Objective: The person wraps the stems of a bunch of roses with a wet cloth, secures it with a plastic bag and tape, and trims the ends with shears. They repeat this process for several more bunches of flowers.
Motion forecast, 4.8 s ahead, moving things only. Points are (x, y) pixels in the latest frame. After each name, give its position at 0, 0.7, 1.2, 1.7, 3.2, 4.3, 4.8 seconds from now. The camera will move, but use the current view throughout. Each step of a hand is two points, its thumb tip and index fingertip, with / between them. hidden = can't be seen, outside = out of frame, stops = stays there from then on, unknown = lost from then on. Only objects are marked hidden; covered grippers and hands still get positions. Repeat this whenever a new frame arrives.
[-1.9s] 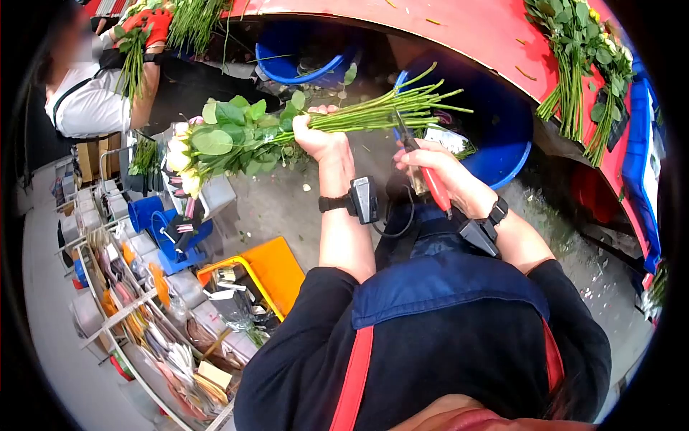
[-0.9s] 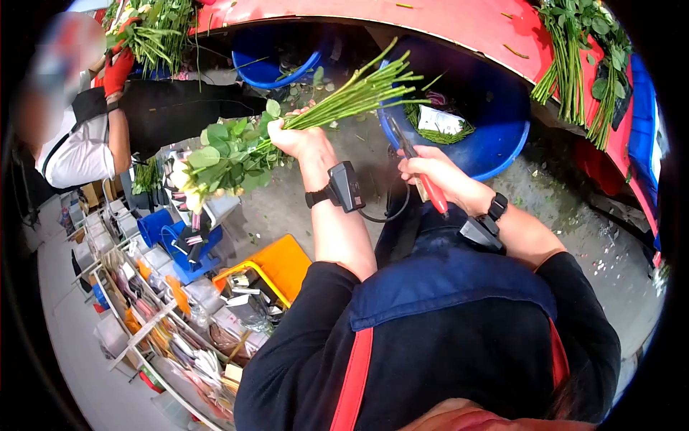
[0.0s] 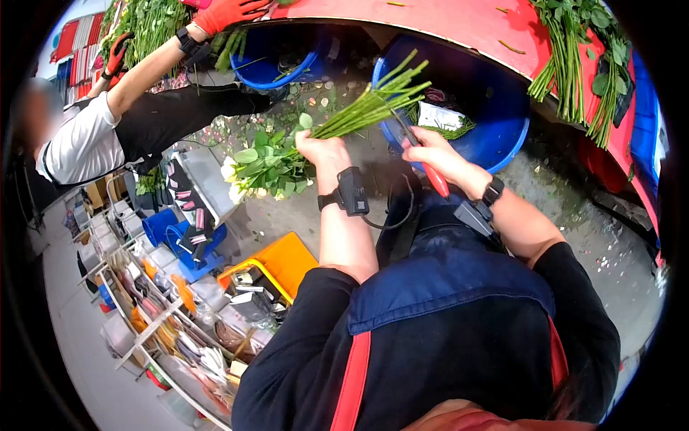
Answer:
red-handled pruning shears: (420, 153) (423, 148) (432, 159) (431, 162) (451, 56) (353, 80) outside
bunch of cream and yellow roses: (310, 142) (322, 140) (320, 141) (318, 143) (191, 153) (199, 108) (205, 79)
left hand: (304, 127)/(310, 121) (318, 126)/(323, 117) (315, 128)/(319, 117) (315, 131)/(319, 120) (189, 136)/(193, 137) (188, 105)/(195, 92) (210, 96)/(220, 63)
right hand: (406, 157)/(403, 146) (410, 147)/(406, 131) (419, 160)/(420, 151) (420, 166)/(418, 162) (427, 21)/(428, 32) (344, 93)/(349, 88) (415, 10)/outside

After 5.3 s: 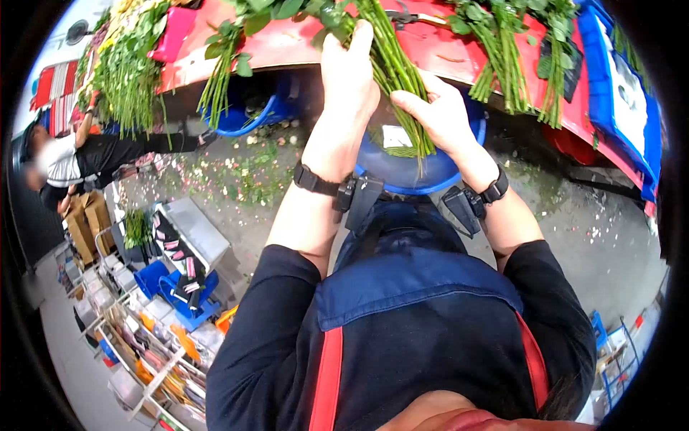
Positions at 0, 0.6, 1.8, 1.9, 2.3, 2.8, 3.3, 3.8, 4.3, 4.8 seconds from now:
red-handled pruning shears: (407, 19) (407, 19) (407, 19) (407, 19) (404, 24) (410, 55) (589, 154) (587, 166) stops
bunch of cream and yellow roses: (361, 16) (520, 20) (490, 19) stops
bunch of mixed-color roses: (504, 27) (547, 38) (547, 48) stops
left hand: (366, 22)/(365, 17) (539, 23)/(534, 26) (544, 161)/(542, 172) (533, 165)/(529, 175) (370, 153)/(376, 156) (394, 183)/(400, 184) (542, 128)/(533, 142) (539, 144)/(537, 147) (553, 152)/(557, 157) (559, 157)/(562, 161)
right hand: (395, 97)/(391, 72) (565, 82)/(546, 69) (556, 104)/(559, 100) (564, 95)/(568, 88) (389, 50)/(416, 5) (419, 75)/(396, 62) (602, 179)/(587, 156) (595, 181)/(585, 160) (593, 186)/(580, 163) (595, 180)/(578, 167)

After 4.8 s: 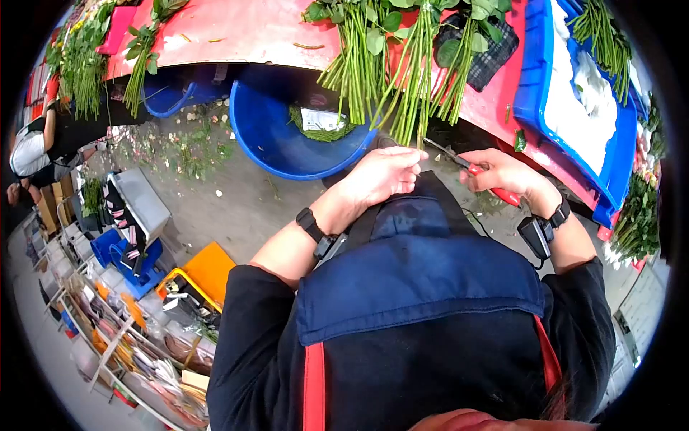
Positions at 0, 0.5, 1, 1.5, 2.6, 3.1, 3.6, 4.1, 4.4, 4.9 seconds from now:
red-handled pruning shears: (472, 168) (472, 161) (483, 171) (481, 169) (464, 107) (502, 129) (426, 137) (419, 160) (368, 185) (336, 178)
bunch of mixed-color roses: (425, 22) (425, 22) (425, 22) (425, 22) (453, 10) (469, 1) outside (239, 37) (181, 58) (140, 99)
left hand: (415, 152)/(423, 157) (422, 157)/(425, 162) (387, 172)/(386, 176) (353, 139)/(351, 137) (462, 43)/(456, 38) (496, 39)/(492, 32) (430, 64)/(420, 45) (313, 103)/(302, 83) (259, 116)/(241, 98) (188, 123)/(193, 121)
right hand: (474, 187)/(456, 168) (480, 178)/(462, 173) (494, 190)/(474, 172) (480, 190)/(472, 167) (452, 120)/(458, 100) (492, 152)/(506, 119) (423, 178)/(434, 136) (385, 203)/(386, 175) (346, 225)/(339, 198) (316, 221)/(303, 189)

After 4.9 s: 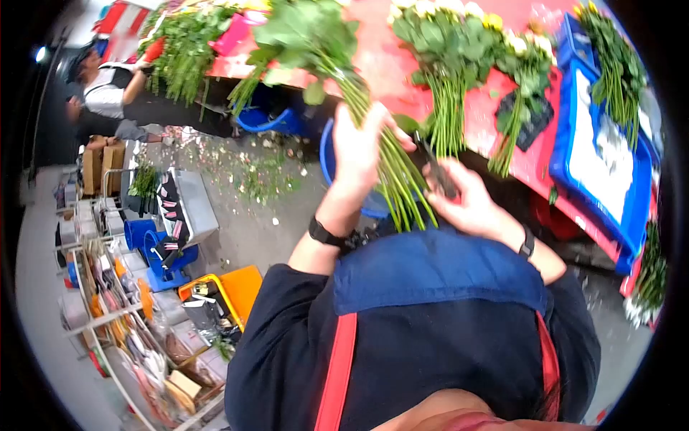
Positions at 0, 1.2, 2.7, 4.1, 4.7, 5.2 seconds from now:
red-handled pruning shears: (441, 178) (334, 152) (375, 150) (533, 197) (395, 92) (393, 80)
bunch of mixed-color roses: (347, 81) (201, 127) (218, 103) (514, 89) stops
left hand: (382, 107)/(378, 109) (203, 120)/(216, 119) (216, 95)/(228, 100) (484, 86)/(471, 70) (377, 133)/(375, 146) (362, 152)/(365, 155)
right hand: (432, 196)/(429, 172) (313, 166)/(311, 138) (359, 162)/(354, 143) (524, 199)/(528, 183) (373, 93)/(384, 91) (398, 103)/(400, 92)

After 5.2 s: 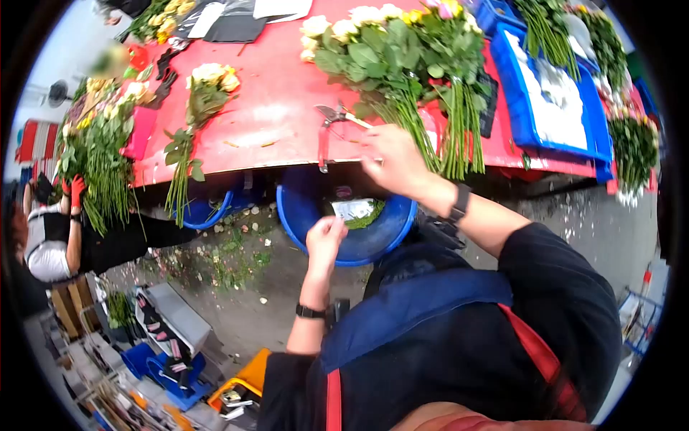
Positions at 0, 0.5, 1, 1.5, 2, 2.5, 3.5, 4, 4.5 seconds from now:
bunch of cream and yellow roses: (390, 92) (394, 99) (482, 132) (538, 269) (570, 230) (585, 177) (589, 174) (578, 165) (576, 154)
wet white cloth: hidden hidden hidden hidden hidden hidden (574, 103) (591, 111) (595, 116)
left hand: (342, 220)/(344, 221) (418, 121)/(414, 113) (513, 210)/(501, 204) (569, 270)/(560, 268) (588, 231)/(581, 223) (596, 169)/(589, 164) (596, 156)/(588, 158) (590, 144)/(586, 146) (592, 133)/(588, 136)
right hand: (369, 158)/(367, 145) (449, 188)/(454, 166) (520, 244)/(518, 237) (600, 253)/(599, 240) (605, 207)/(600, 206) (602, 128)/(599, 123) (576, 112)/(569, 99) (586, 112)/(580, 113) (595, 124)/(588, 121)

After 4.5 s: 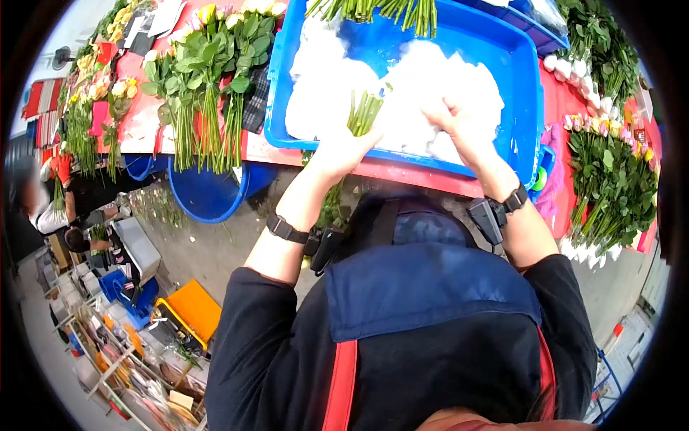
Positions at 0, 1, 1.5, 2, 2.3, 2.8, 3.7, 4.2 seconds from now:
bunch of cream and yellow roses: (344, 162) (386, 180) (406, 172) (384, 157) (376, 158) (373, 168) (317, 172) (370, 183)
wet white cloth: (436, 97) (426, 119) (437, 102) (403, 98) (392, 99) (401, 105) (338, 85) (419, 101)
small clear plastic bag: hidden hidden outside outside outside (416, 123) (338, 85) (417, 123)
left hand: (385, 130)/(377, 134) (402, 129)/(414, 144) (421, 120)/(428, 133) (396, 106)/(405, 122) (387, 110)/(394, 126) (392, 116)/(395, 133) (331, 101)/(339, 107) (404, 161)/(401, 152)
right hand: (421, 112)/(419, 106) (416, 128)/(400, 120) (423, 110)/(411, 108) outside/(481, 2) outside (404, 126)/(405, 118) (311, 185)/(320, 187) (417, 163)/(410, 154)

